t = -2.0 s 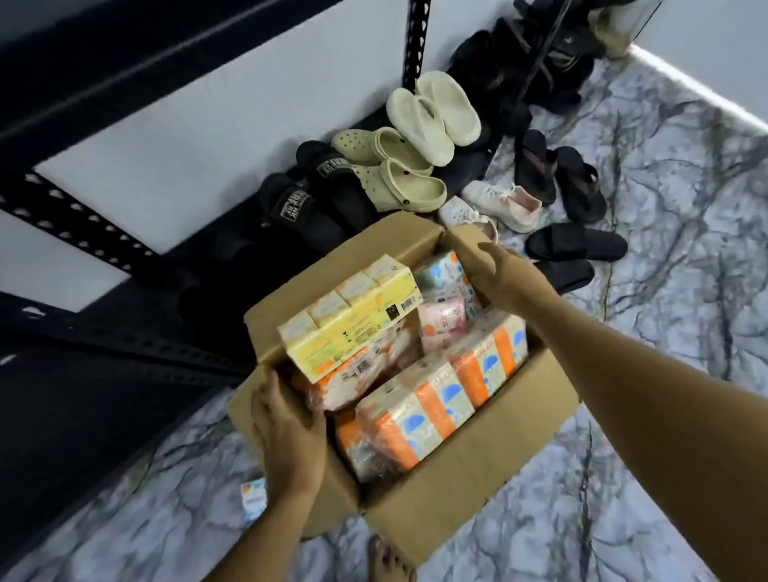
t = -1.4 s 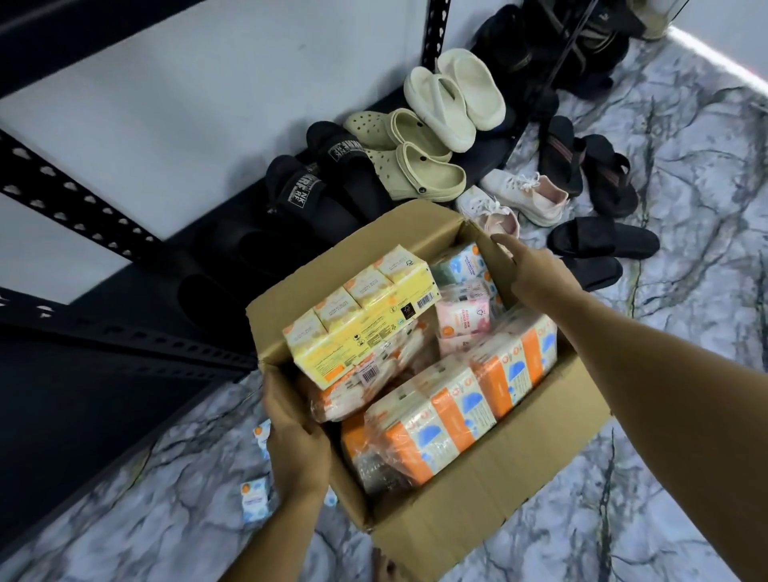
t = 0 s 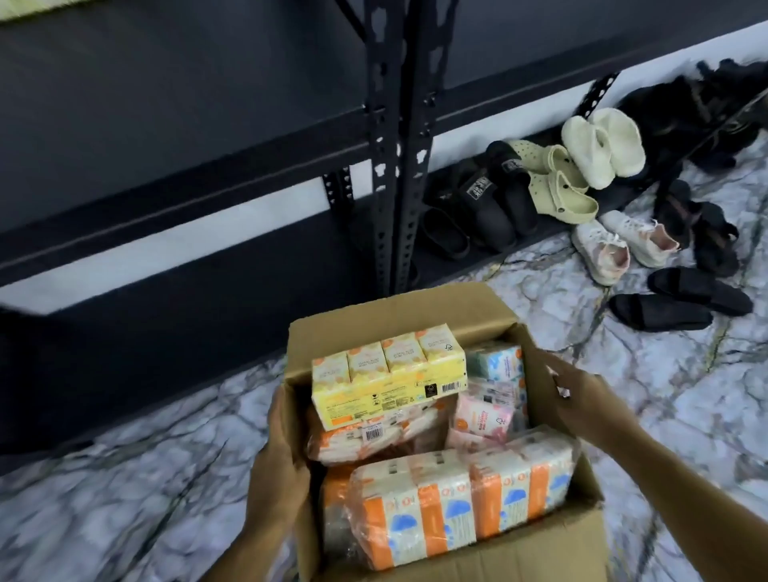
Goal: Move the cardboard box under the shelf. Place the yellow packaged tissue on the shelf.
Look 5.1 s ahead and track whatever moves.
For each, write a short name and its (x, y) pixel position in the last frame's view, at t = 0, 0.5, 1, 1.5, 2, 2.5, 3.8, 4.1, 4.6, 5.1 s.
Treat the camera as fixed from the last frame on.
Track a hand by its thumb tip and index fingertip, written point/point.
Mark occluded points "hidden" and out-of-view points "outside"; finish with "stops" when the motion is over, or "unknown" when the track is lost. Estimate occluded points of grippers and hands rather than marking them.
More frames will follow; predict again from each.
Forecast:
open cardboard box: (434, 454) (262, 464) (205, 457) (216, 443) (201, 445) (204, 454) stops
yellow tissue multipack: (389, 374) (389, 374) (389, 374) (389, 374) (389, 374) (389, 374) (120, 419) (90, 446) outside outside
left hand: (311, 440)/(283, 385) (109, 499)/(66, 452) (27, 509)/outside (73, 457)/(30, 421) (55, 448)/(18, 409) (78, 412)/(63, 383) (94, 436)/(85, 416) (39, 458)/(33, 445) outside outside
right hand: (548, 383)/(532, 348) (329, 380)/(304, 345) (266, 380)/(246, 345) (271, 373)/(253, 344) (244, 364)/(234, 349) (193, 353)/(188, 334) (176, 411)/(169, 379) (143, 434)/(139, 375) (90, 497)/outside outside

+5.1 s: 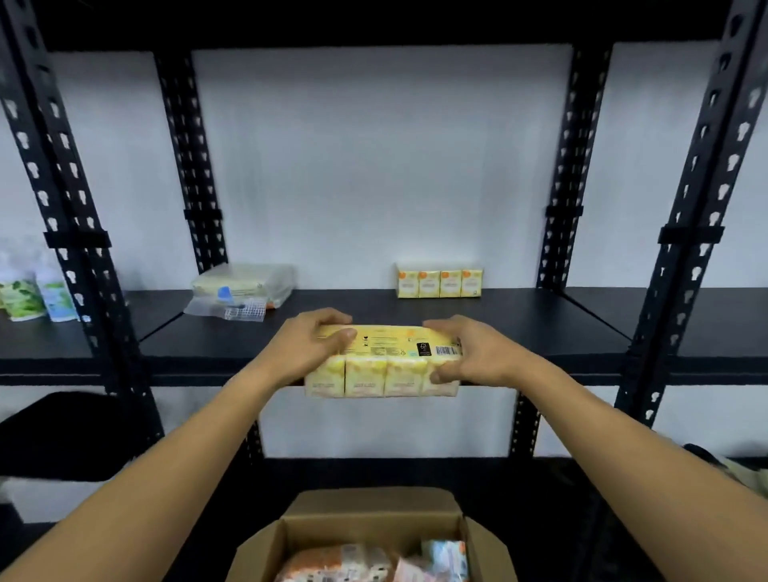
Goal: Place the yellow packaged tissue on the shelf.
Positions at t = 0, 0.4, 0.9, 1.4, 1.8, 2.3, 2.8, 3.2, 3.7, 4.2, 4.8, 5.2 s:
yellow tissue multipack: (383, 360) (392, 310) (393, 294) (405, 287) (391, 281) (357, 272) (345, 270) (354, 279) (357, 281) (357, 281) (352, 286) (352, 286)
left hand: (355, 332)/(353, 320) (370, 304)/(358, 274) (385, 302)/(377, 262) (382, 296)/(379, 266) (367, 303)/(363, 260) (330, 285)/(321, 259) (317, 272)/(309, 257) (325, 278)/(319, 262) (321, 275)/(321, 267) (320, 276)/(321, 263) (325, 277)/(324, 259) (333, 375)/(336, 351)
right hand: (432, 378)/(424, 321) (429, 313)/(424, 272) (421, 290)/(420, 248) (432, 225)/(415, 277) (403, 268)/(404, 281) (372, 270)/(367, 247) (359, 265)/(356, 248) (370, 275)/(367, 259) (390, 280)/(395, 262) (392, 283)/(394, 262) (381, 281)/(383, 256) (375, 372)/(375, 340)

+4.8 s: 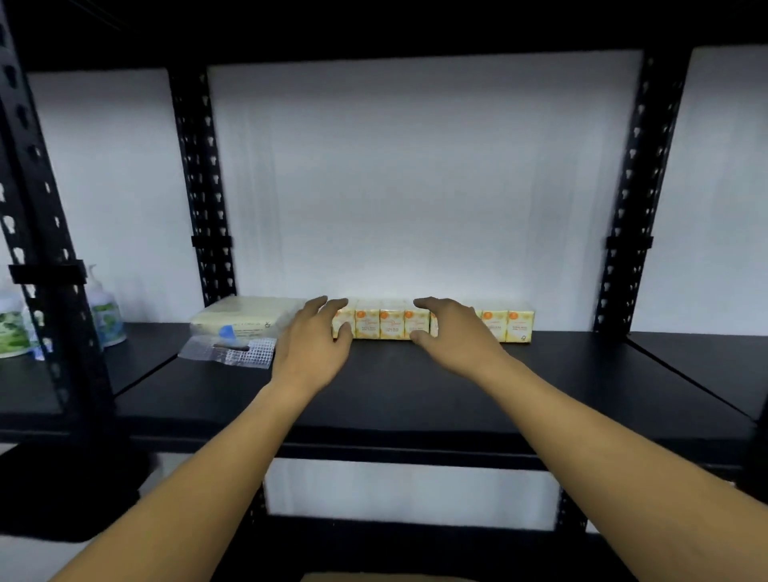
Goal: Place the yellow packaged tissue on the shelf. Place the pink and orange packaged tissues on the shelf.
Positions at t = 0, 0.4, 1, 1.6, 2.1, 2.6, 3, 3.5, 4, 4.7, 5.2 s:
pink tissue multipack: hidden outside outside outside outside outside outside (613, 430) (483, 344) (391, 330) (386, 334)
orange tissue multipack with blue cloud print: hidden outside outside outside outside outside outside (288, 558) (282, 343) (281, 320) (282, 322)
left hand: (344, 321)/(343, 298) (350, 463)/(355, 426) outside outside outside outside outside (201, 427)/(222, 427) (224, 304)/(237, 303) (245, 289)/(250, 292) (243, 291)/(249, 294)
right hand: (414, 329)/(416, 296) (409, 466)/(408, 416) outside outside outside outside/(486, 563) outside/(535, 547) (695, 418)/(706, 367) (526, 335)/(545, 312) (423, 325)/(433, 310) (414, 336)/(426, 316)

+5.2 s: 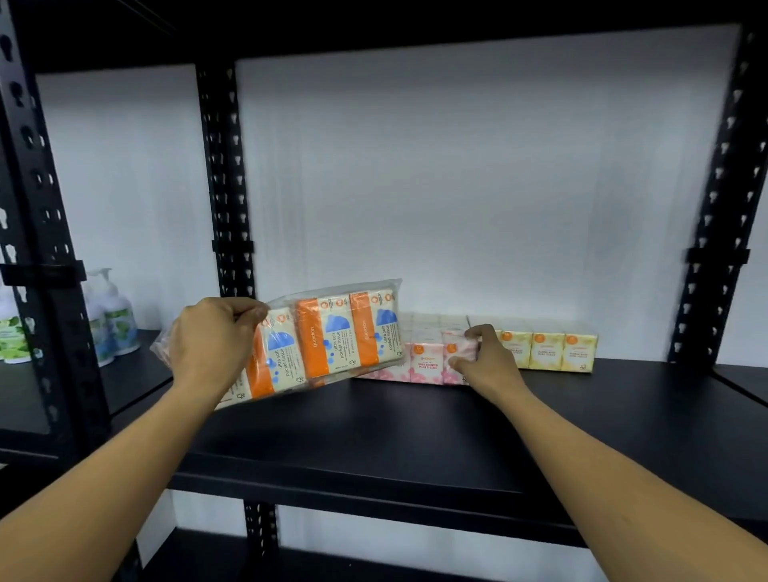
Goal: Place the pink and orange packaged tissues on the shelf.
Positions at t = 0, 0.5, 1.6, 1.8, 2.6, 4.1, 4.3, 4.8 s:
orange tissue multipack with blue cloud print: (298, 342) (327, 337) (723, 412) (730, 413) (714, 415) (732, 388) (734, 389) (727, 384)
left hand: (255, 302)/(264, 306) (282, 291)/(289, 299) (651, 312)/(629, 284) (681, 368)/(657, 357) (692, 375)/(742, 396) (692, 360)/(718, 389) (716, 367)/(738, 399) (690, 348)/(737, 380)
right hand: (453, 361)/(467, 338) (473, 328)/(481, 304) outside outside (738, 380)/(732, 401) (747, 433)/(761, 387) (765, 443)/(760, 389) (752, 431)/(754, 384)

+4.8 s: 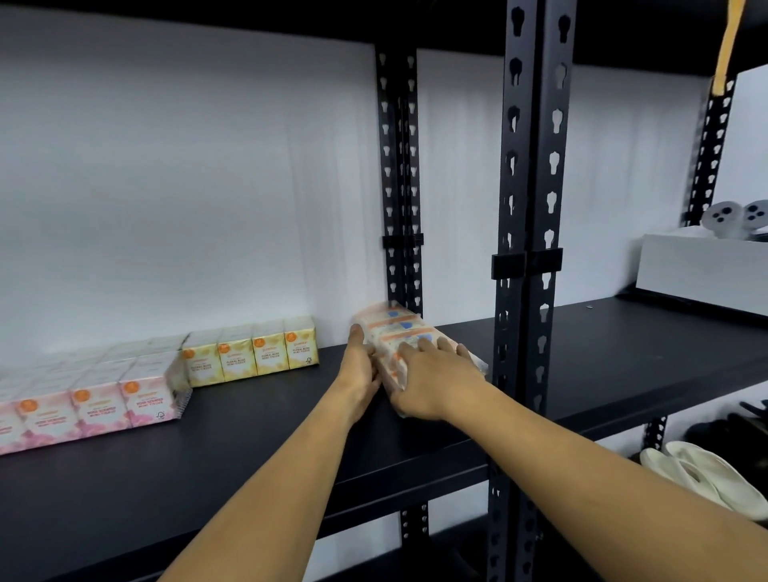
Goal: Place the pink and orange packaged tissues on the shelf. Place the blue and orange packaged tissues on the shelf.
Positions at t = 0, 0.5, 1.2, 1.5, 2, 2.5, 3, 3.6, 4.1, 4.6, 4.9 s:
pink tissue multipack: (82, 403) (82, 403) (82, 403) (82, 403) (73, 407) (72, 407) (71, 415) stops
left hand: (357, 328)/(397, 346) (349, 326)/(367, 340) outside/(11, 399) outside outside outside outside outside outside outside outside
right hand: (391, 391)/(403, 348) (389, 389)/(401, 351) (162, 437)/(193, 377) (107, 428)/(158, 383) (94, 444)/(129, 378) (111, 442)/(154, 374) (71, 495)/(158, 411) outside outside outside outside

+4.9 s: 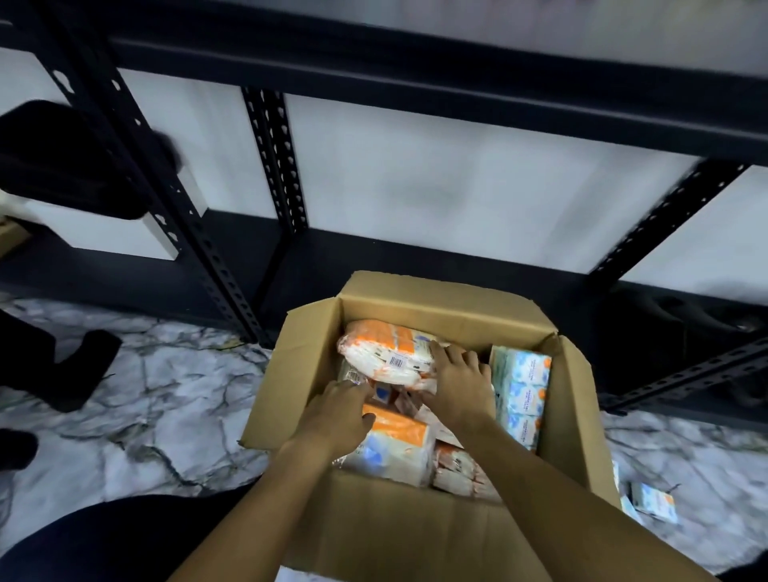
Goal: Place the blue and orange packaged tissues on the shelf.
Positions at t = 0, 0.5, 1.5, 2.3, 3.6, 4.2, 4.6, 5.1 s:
orange and white soft tissue pack: (402, 355) (408, 349) (544, 317) (574, 319) outside outside outside outside
blue tissue multipack: (518, 396) (518, 396) (518, 396) (524, 399) outside outside outside outside
left hand: (374, 408)/(376, 387) (377, 423)/(380, 397) (510, 382)/(496, 371) (540, 373)/(504, 343) unknown
right hand: (416, 387)/(435, 338) (435, 391)/(450, 346) (603, 377)/(632, 336) (646, 376)/(677, 335) unknown

